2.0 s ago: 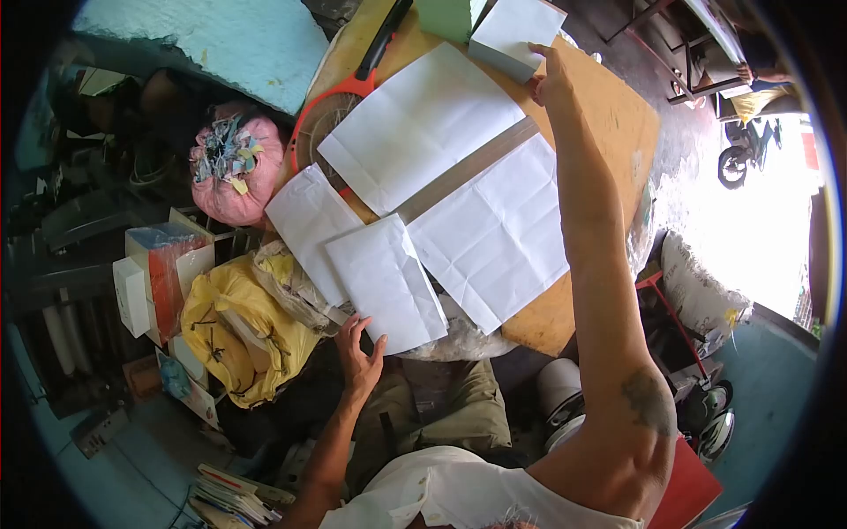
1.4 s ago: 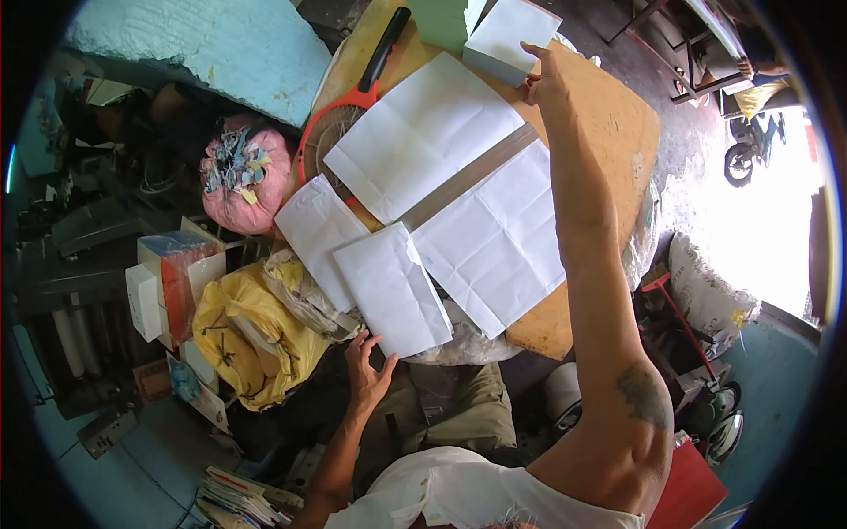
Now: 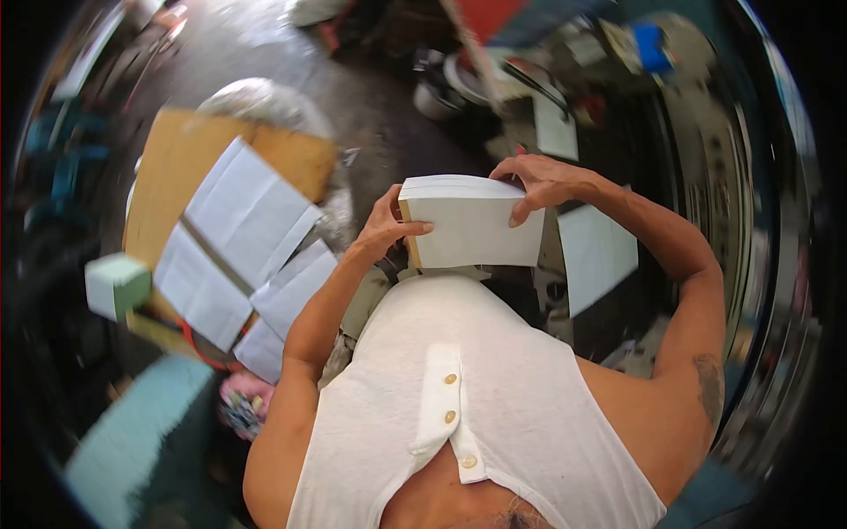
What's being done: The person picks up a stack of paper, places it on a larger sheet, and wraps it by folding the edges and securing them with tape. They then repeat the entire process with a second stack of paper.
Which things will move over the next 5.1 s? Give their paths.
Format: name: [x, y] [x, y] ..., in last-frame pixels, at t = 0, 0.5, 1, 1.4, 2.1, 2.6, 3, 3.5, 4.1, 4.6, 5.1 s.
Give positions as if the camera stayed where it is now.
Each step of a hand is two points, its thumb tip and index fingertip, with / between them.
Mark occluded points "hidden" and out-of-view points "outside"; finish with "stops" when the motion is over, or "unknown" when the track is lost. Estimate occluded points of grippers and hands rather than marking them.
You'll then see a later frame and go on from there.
stack of paper pads with tan binding: [472, 222] [611, 269] [626, 263] [615, 261] [636, 261] [620, 260] [608, 250] [607, 247] [607, 247] [607, 250] [616, 257]
left hand: [431, 231]/[420, 191] [593, 257]/[608, 225] [612, 250]/[629, 232] [596, 244]/[611, 225] [649, 244]/[632, 225] [633, 234]/[612, 222] [620, 225]/[599, 221] [615, 227]/[599, 213] [614, 223]/[605, 210] [637, 231]/[620, 227] [643, 216]/[626, 233]
right hand: [519, 223]/[499, 184] [612, 308]/[629, 280] [622, 297]/[641, 280] [612, 291]/[633, 285] [645, 295]/[642, 285] [632, 290]/[628, 286] [623, 270]/[615, 271] stops

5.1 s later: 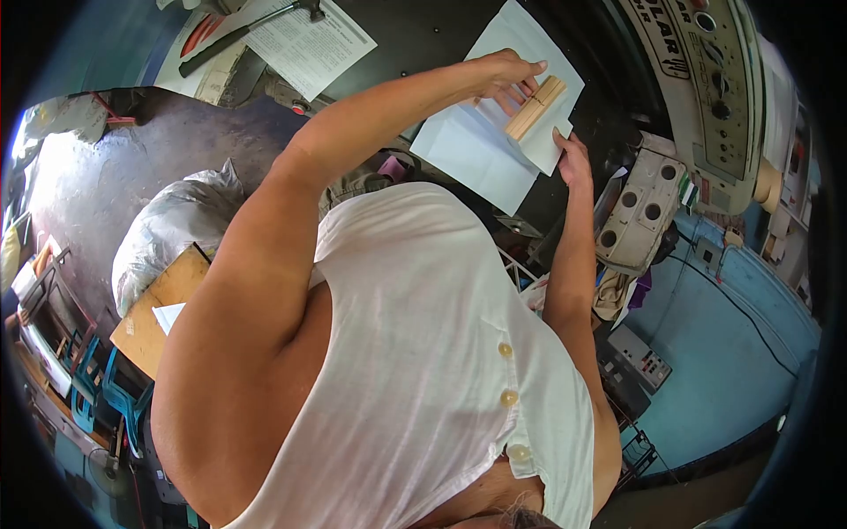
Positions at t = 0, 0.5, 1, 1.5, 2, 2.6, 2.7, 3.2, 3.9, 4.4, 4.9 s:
stack of paper pads with tan binding: [536, 126] [525, 117] [529, 120] [553, 134] [583, 139] [522, 115] [526, 115] [535, 117] [527, 120] [520, 117] [523, 130]
left hand: [549, 66]/[533, 95] [519, 107]/[506, 77] [515, 110]/[500, 66] [572, 161]/[580, 118] [579, 119]/[552, 100] [508, 89]/[496, 63] [514, 90]/[502, 69] [513, 82]/[494, 52] [510, 69]/[493, 81] [531, 96]/[506, 85] [514, 113]/[501, 76]
right hand: [553, 129]/[553, 124] [552, 129]/[551, 125] [551, 131]/[570, 121] [585, 170]/[586, 144] [616, 158]/[603, 151] [541, 140]/[549, 152] [544, 142]/[557, 154] [576, 143]/[582, 146] [542, 126]/[572, 127] [543, 133]/[537, 128] [544, 149]/[546, 132]

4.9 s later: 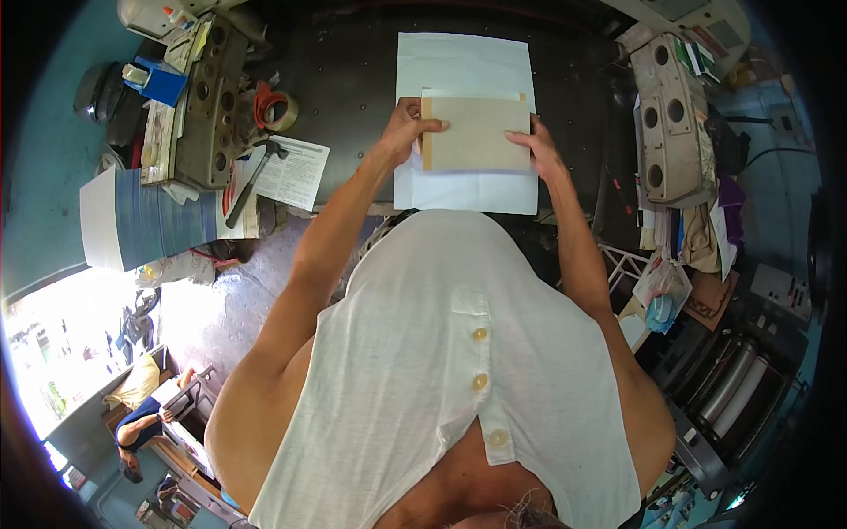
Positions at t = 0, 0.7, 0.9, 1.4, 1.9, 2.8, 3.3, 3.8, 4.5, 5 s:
stack of paper pads with tan binding: [476, 132] [477, 133] [476, 132] [476, 128] [482, 122] [474, 106] stops
left hand: [444, 128]/[425, 104] [443, 159]/[419, 94] [447, 155]/[415, 89] [435, 151]/[426, 95] [437, 126]/[430, 101] [439, 99]/[428, 106] [437, 98]/[426, 106] [440, 79]/[435, 98] [449, 98]/[438, 110] [452, 99]/[436, 111]
right hand: [506, 134]/[510, 115] [506, 163]/[533, 118] [514, 163]/[538, 111] [507, 158]/[527, 109] [517, 142]/[518, 116] [509, 112]/[506, 115] [509, 113]/[506, 117] [509, 84]/[500, 95] [499, 92]/[493, 97] [502, 92]/[493, 98]

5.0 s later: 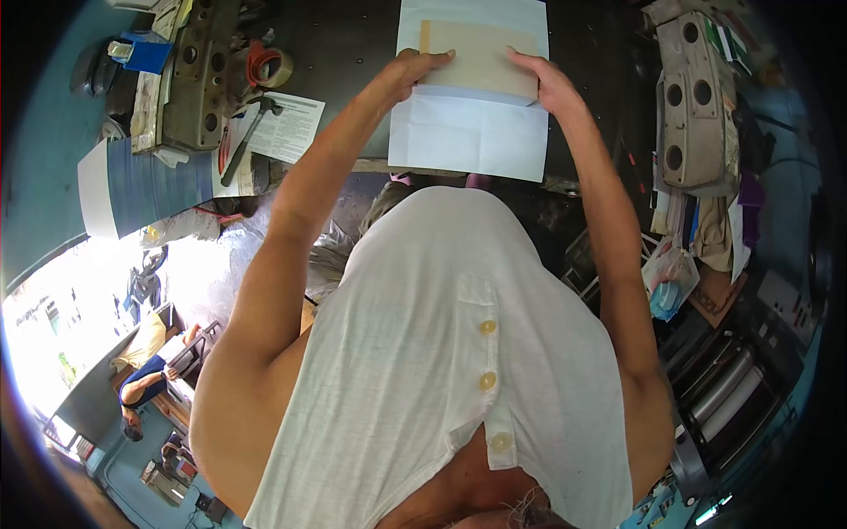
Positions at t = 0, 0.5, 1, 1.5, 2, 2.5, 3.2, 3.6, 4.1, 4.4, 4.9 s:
large white wrapping sheet: [471, 85] [471, 85] [471, 85] [472, 81] [468, 54] [473, 49] [473, 55] [472, 59] [475, 57] [476, 48] [469, 53]
left hand: [454, 53]/[439, 65] [451, 65]/[457, 103] [452, 69]/[456, 97] [411, 161]/[425, 143] [421, 80]/[418, 73] [426, 62]/[418, 57] [426, 60]/[421, 57] [427, 61]/[422, 55] [481, 128]/[492, 86] [480, 141]/[495, 85] [487, 135]/[496, 82]
right hand: [509, 48]/[501, 54] [464, 44]/[486, 36] [461, 44]/[471, 18] [503, 169]/[503, 140] [522, 93]/[526, 90] [518, 73]/[529, 68] [515, 71]/[529, 69] [514, 68]/[519, 55] [515, 68]/[506, 30] [511, 45]/[507, 16] [471, 3]/outside

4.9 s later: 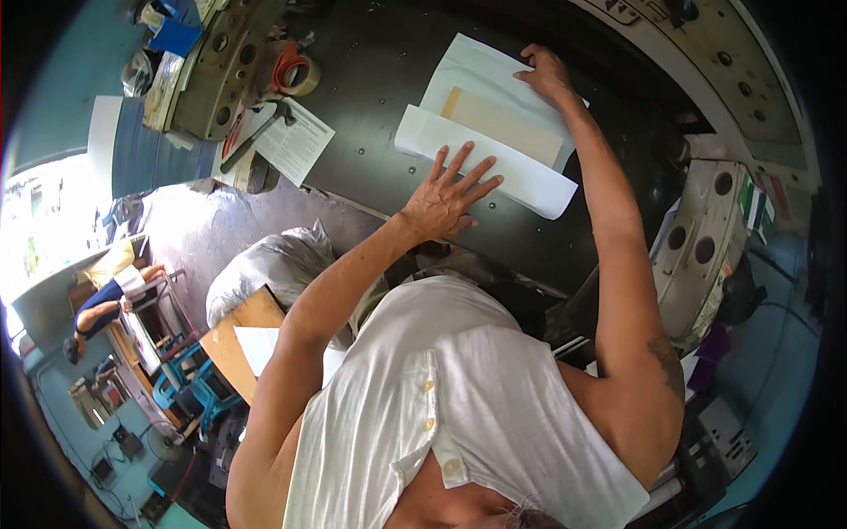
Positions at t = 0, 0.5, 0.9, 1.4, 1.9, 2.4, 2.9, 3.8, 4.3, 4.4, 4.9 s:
large white wrapping sheet: [494, 127] [498, 127] [488, 147] [482, 141] [485, 139] [492, 146] [489, 149] [487, 138] [481, 147] [482, 144] [474, 145]
left hand: [474, 225]/[502, 179] [473, 222]/[500, 180] [474, 224]/[499, 182] [476, 217]/[495, 181] [463, 165]/[482, 148] [457, 157]/[478, 145] [450, 159]/[478, 143] [464, 164]/[488, 144] [478, 164]/[493, 149] [477, 163]/[492, 148] [473, 166]/[484, 150]
right hand: [517, 75]/[523, 55] [521, 69]/[528, 66] [515, 116]/[514, 113] [497, 154]/[494, 144] [496, 163]/[496, 152] [577, 150]/[561, 123] [576, 177]/[573, 175] [509, 166]/[507, 163] [179, 25]/[194, 18] [164, 13]/[180, 4] [156, 19]/[161, 12]

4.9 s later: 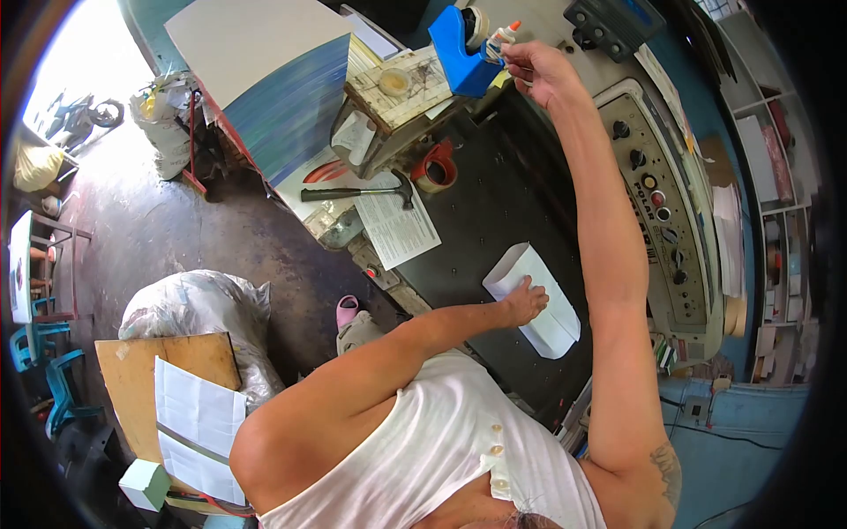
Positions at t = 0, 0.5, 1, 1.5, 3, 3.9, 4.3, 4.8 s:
small piece of clear tape: [494, 48] [537, 211] [546, 303] [540, 302] hidden hidden hidden hidden
small piece of clear tape: hidden hidden hidden hidden [487, 52] [528, 235] [533, 285] [527, 282]
left hand: [531, 314]/[537, 305] [526, 312]/[541, 303] [518, 312]/[541, 305] [518, 307]/[541, 305] [520, 305]/[526, 288] [515, 302]/[530, 287] [519, 303]/[536, 269] [518, 302]/[538, 264]
right hand: [501, 49]/[506, 49] [524, 124]/[524, 128] [548, 303]/[555, 294] [543, 308]/[557, 304] [487, 52]/[491, 60] [517, 128]/[516, 129] [533, 285]/[544, 273] [528, 286]/[542, 279]

